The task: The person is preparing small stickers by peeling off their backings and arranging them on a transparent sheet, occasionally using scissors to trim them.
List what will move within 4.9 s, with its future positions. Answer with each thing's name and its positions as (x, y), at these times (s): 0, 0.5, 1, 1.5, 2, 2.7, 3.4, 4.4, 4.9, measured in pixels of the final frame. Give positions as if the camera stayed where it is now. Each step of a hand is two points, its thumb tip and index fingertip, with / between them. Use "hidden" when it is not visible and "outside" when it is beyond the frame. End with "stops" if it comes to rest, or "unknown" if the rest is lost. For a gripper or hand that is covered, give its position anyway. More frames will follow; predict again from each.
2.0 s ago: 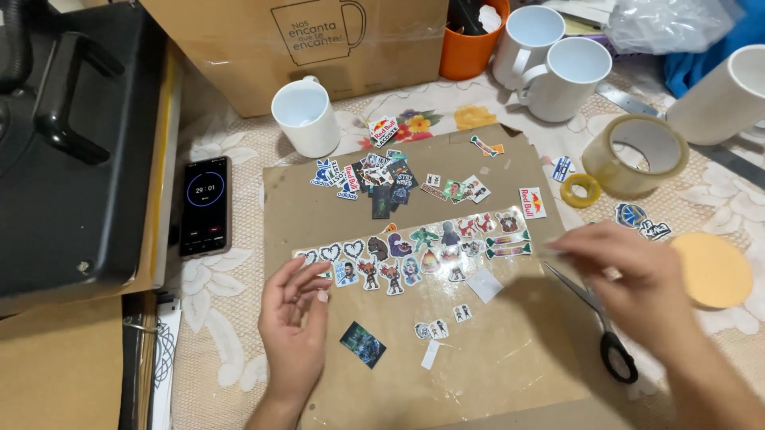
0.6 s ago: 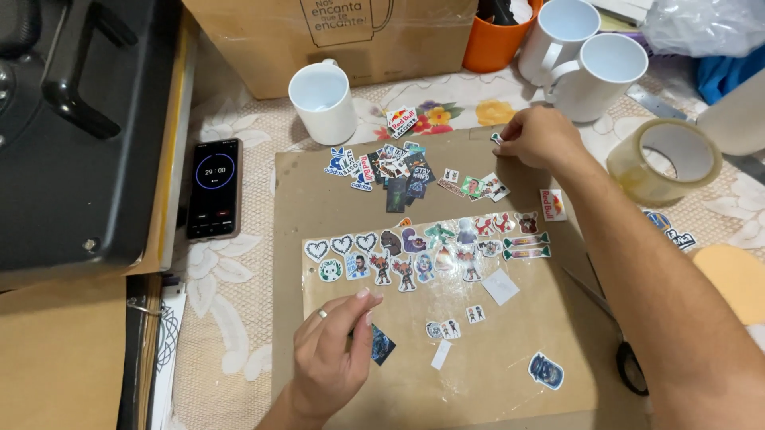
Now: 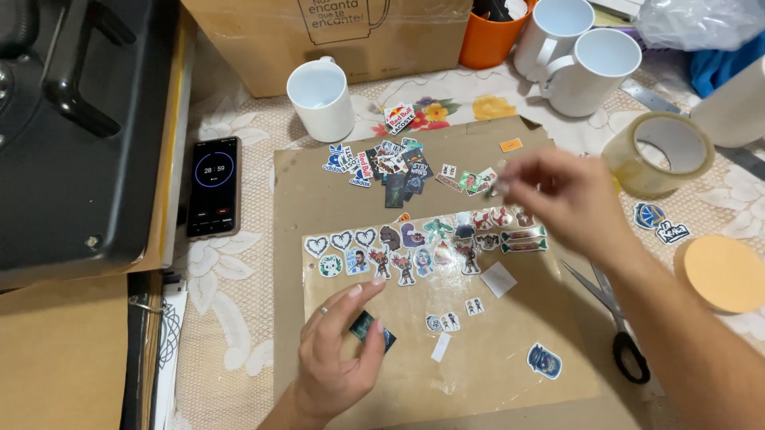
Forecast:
long bone-shaped sticker with green ends: (493, 189) (464, 365) (464, 365) (460, 366) (461, 357) (459, 346) (500, 255) (489, 296) (482, 323)
left hand: (378, 319)/(358, 292) (451, 349)/(459, 346) (455, 358)/(434, 376) (441, 378)/(447, 367) (444, 338)/(415, 353) (437, 331)/(409, 325) (437, 328)/(414, 285) (407, 335)/(361, 283) (462, 331)/(448, 265)
right hand: (500, 186)/(501, 185) (504, 408)/(475, 367) (484, 386)/(466, 363) (469, 364)/(467, 349) (462, 364)/(465, 343) (473, 355)/(471, 339) (512, 257)/(509, 257) (459, 400)/(456, 319) (495, 325)/(496, 323)

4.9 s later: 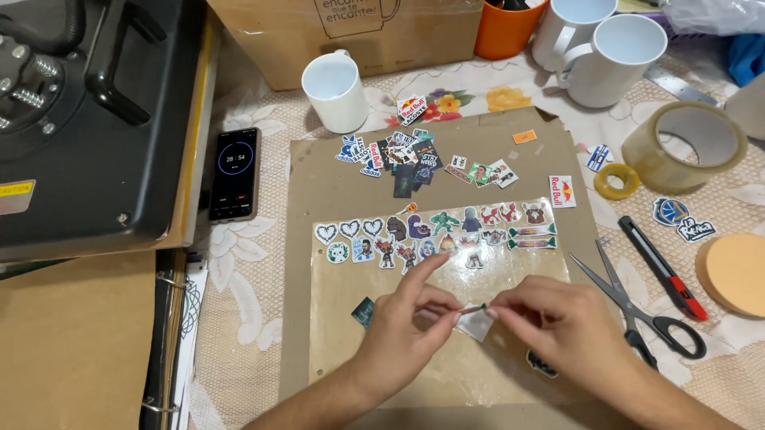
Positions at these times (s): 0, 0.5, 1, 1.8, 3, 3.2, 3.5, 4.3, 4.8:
long bone-shaped sticker with green ends: (475, 309) (503, 253) (510, 246) (528, 243) hidden hidden hidden (536, 242) (536, 242)
black-handled scissors: (630, 311) (630, 311) (630, 311) (630, 311) (630, 311) (630, 311) (630, 311) (633, 307) (654, 321)
left hand: (458, 318)/(447, 253) (471, 249)/(466, 196) (488, 273)/(502, 223) (516, 317)/(513, 239) (458, 301)/(483, 270) (458, 313)/(477, 270) (454, 311)/(454, 295) (402, 304)/(408, 296) (412, 308)/(420, 300)
right hand: (493, 314)/(495, 312) (529, 250)/(524, 257) (520, 243)/(518, 252) (550, 239)/(552, 238) (499, 280)/(492, 267) (490, 284)/(491, 285) (474, 310)/(472, 310) (637, 364)/(640, 312) (652, 365)/(664, 315)

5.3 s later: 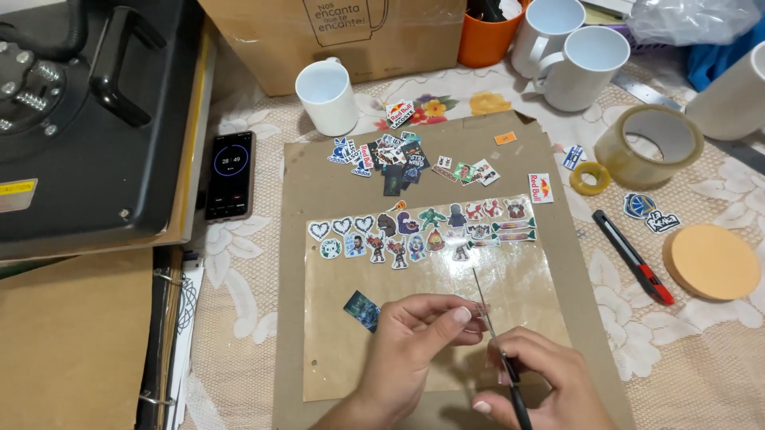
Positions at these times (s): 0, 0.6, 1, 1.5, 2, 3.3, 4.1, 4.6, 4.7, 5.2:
dark blue helmeted-face sticker: (526, 346) (526, 346) (526, 346) (526, 346) (526, 346) (526, 346) (526, 346) (447, 308) (449, 309) (458, 311)
black-handled scissors: (496, 342) (489, 337) (484, 323) (577, 317) (598, 311) stops
round blue basketball logo sticker: (638, 205) (638, 205) (638, 205) (638, 205) (638, 205) (447, 286) (499, 383) stops
left hand: (468, 313)/(476, 307) (464, 308)/(473, 307) (460, 320)/(445, 303) (455, 304)/(452, 294) (437, 301)/(435, 283) (425, 294)/(396, 246) (437, 306)/(396, 253) (428, 310)/(416, 315) (432, 309)/(418, 314) (431, 311)/(421, 305)
right hand: (470, 401)/(490, 368) (462, 376)/(470, 349) (477, 336)/(482, 328) (561, 355)/(583, 311) (621, 213)/(641, 200) (452, 297)/(459, 289) (462, 299)/(461, 301) (467, 330)/(459, 317) (469, 328)/(461, 317) (454, 317)/(456, 311)

